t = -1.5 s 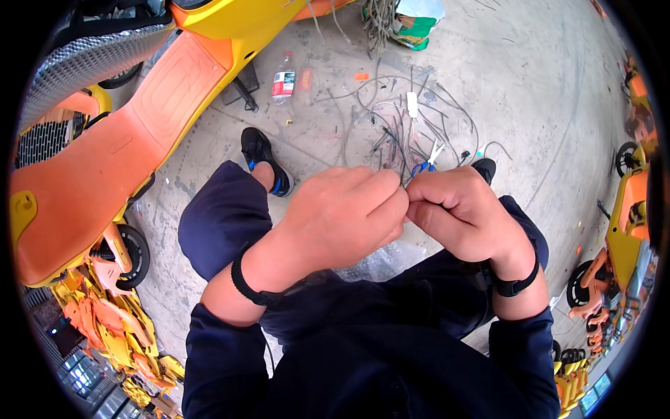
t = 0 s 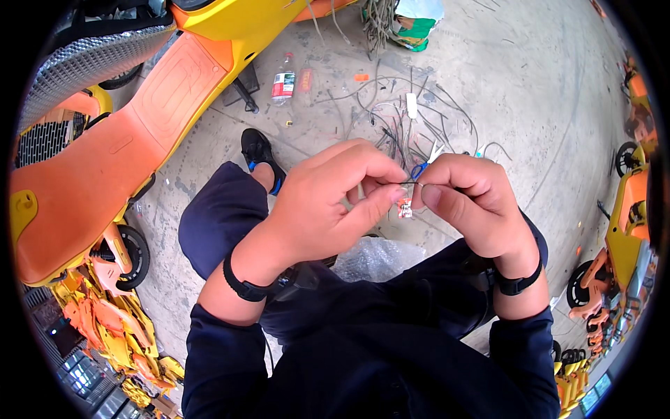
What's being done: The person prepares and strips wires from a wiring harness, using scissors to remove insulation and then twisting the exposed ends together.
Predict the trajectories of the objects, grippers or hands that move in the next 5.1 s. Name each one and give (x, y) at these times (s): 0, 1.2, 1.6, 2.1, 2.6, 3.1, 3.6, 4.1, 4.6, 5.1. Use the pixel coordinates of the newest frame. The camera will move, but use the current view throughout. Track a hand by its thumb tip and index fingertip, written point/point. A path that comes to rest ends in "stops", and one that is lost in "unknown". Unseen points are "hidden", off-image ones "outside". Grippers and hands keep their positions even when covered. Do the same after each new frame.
thin black wire: (409, 183) (405, 191) (397, 204) (399, 199) (410, 166) (398, 165) (395, 176) (402, 169) (396, 175) (394, 182)
left hand: (392, 196)/(395, 180) (396, 189)/(393, 196) (389, 199)/(383, 198) (384, 192)/(381, 187) (396, 181)/(400, 164) (376, 179)/(386, 169) (368, 181)/(377, 177) (383, 184)/(389, 171) (376, 189)/(381, 180) (369, 187)/(376, 181)
right hand: (429, 197)/(419, 205) (421, 194)/(413, 190) (410, 215)/(400, 210) (411, 203)/(394, 200) (422, 178)/(415, 174) (409, 181)/(406, 174) (411, 185)/(404, 183) (416, 180)/(409, 178) (410, 190)/(408, 181) (412, 195)/(404, 187)

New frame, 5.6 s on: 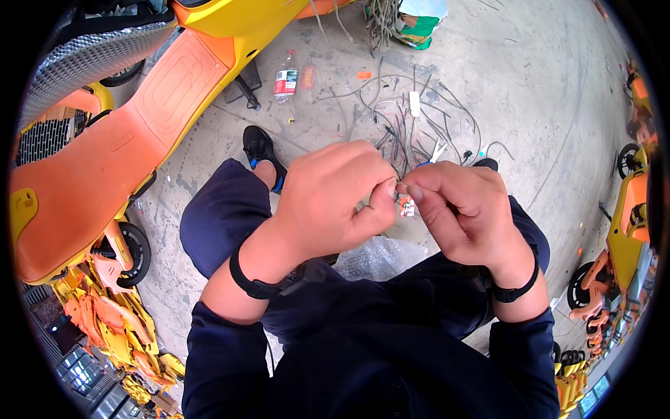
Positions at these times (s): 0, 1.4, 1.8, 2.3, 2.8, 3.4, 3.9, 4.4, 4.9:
thin black wire: (402, 183) (407, 203) (404, 212) (403, 204) (434, 169) (406, 183) (387, 166) (412, 172) (400, 166)
left hand: (379, 183)/(379, 180) (397, 206)/(378, 212) (395, 197)/(375, 232) (375, 181)/(371, 235) (413, 200)/(416, 188) (367, 178)/(374, 191) (336, 162)/(343, 174) (347, 119)/(339, 113) (405, 181)/(377, 164)
right hand: (423, 195)/(413, 188) (420, 211)/(411, 215) (420, 215)/(406, 220) (430, 212)/(414, 215) (480, 167)/(462, 169) (452, 182)/(436, 166) (446, 175)/(434, 173) (431, 182)/(413, 183) (412, 174)/(397, 165)

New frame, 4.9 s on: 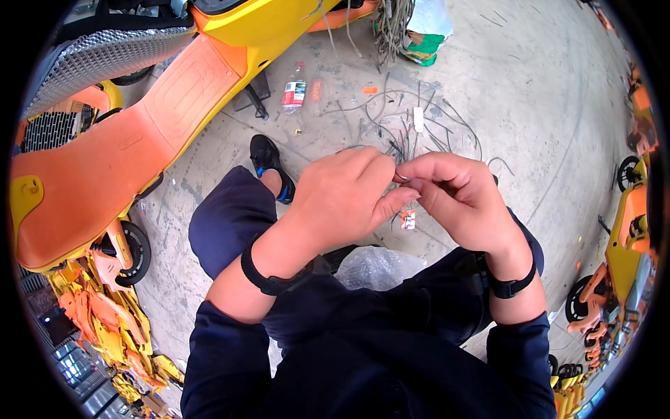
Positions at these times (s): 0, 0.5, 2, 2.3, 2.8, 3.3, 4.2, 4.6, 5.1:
thin black wire: (403, 178) (396, 181) (418, 183) (413, 184) (405, 168) (400, 167) (382, 159) (367, 169) (371, 162)
left hand: (408, 191)/(383, 175) (385, 182)/(377, 190) (375, 162)/(383, 140) (396, 199)/(398, 181) (384, 173)/(385, 163) (396, 169)/(397, 161) (353, 128)/(373, 143) (347, 136)/(363, 146) (360, 150)/(371, 156)
right hand: (415, 186)/(401, 177) (409, 192)/(396, 196) (441, 189)/(423, 187) (437, 187)/(419, 185) (415, 177)/(405, 184) (409, 182)/(401, 171) (406, 178)/(394, 169) (399, 184)/(388, 168) (386, 178)/(381, 163)

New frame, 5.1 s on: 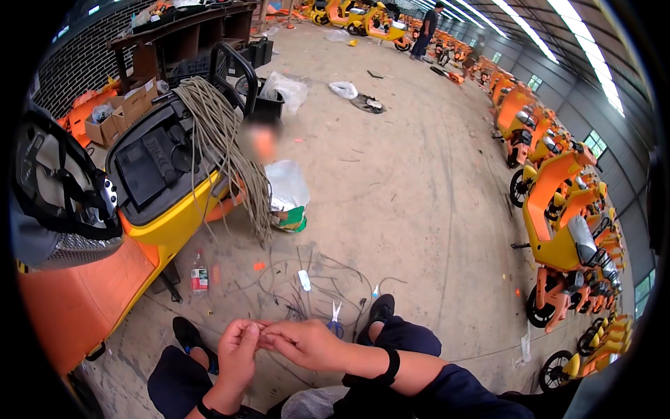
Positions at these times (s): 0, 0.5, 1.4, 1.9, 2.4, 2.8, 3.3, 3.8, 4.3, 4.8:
thin black wire: (261, 332) (276, 319) (286, 317) (283, 325) (282, 332) (278, 330) (279, 333) (273, 326) (279, 329) (278, 333)
left hand: (251, 325)/(261, 327) (269, 324)/(272, 315) (224, 302)/(239, 305) (254, 317)/(260, 307) (273, 342)/(273, 332) (270, 338)/(268, 335) (270, 335)/(268, 334) (262, 329)/(257, 324) (271, 335)/(269, 323) (270, 336)/(269, 329)
right hand: (273, 340)/(266, 332) (282, 335)/(278, 331) (297, 326)/(288, 332) (297, 335)/(288, 338) (294, 335)/(288, 338) (288, 331)/(279, 324) (293, 335)/(286, 335) (287, 334)/(280, 336) (288, 333)/(279, 329) (286, 337)/(280, 335)

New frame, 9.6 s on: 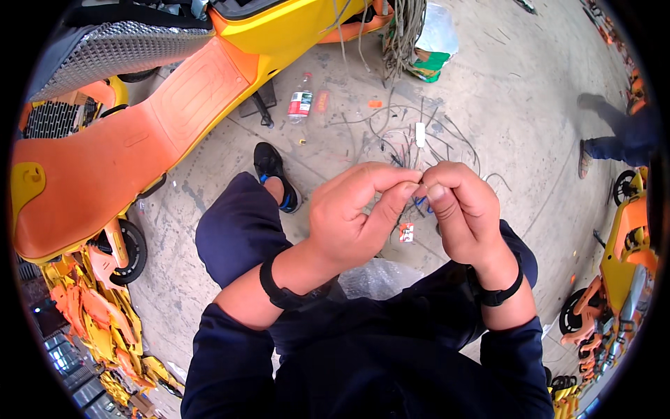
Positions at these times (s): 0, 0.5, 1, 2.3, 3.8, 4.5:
left hand: (407, 187)/(409, 176) (410, 186)/(413, 172) (402, 186)/(399, 185) (397, 188)/(407, 179) (406, 188)/(412, 176) (397, 179)/(395, 177)
right hand: (431, 189)/(421, 189) (437, 190)/(426, 193) (428, 185)/(423, 178) (424, 206)/(417, 197) (429, 195)/(423, 190) (421, 190)/(415, 184)

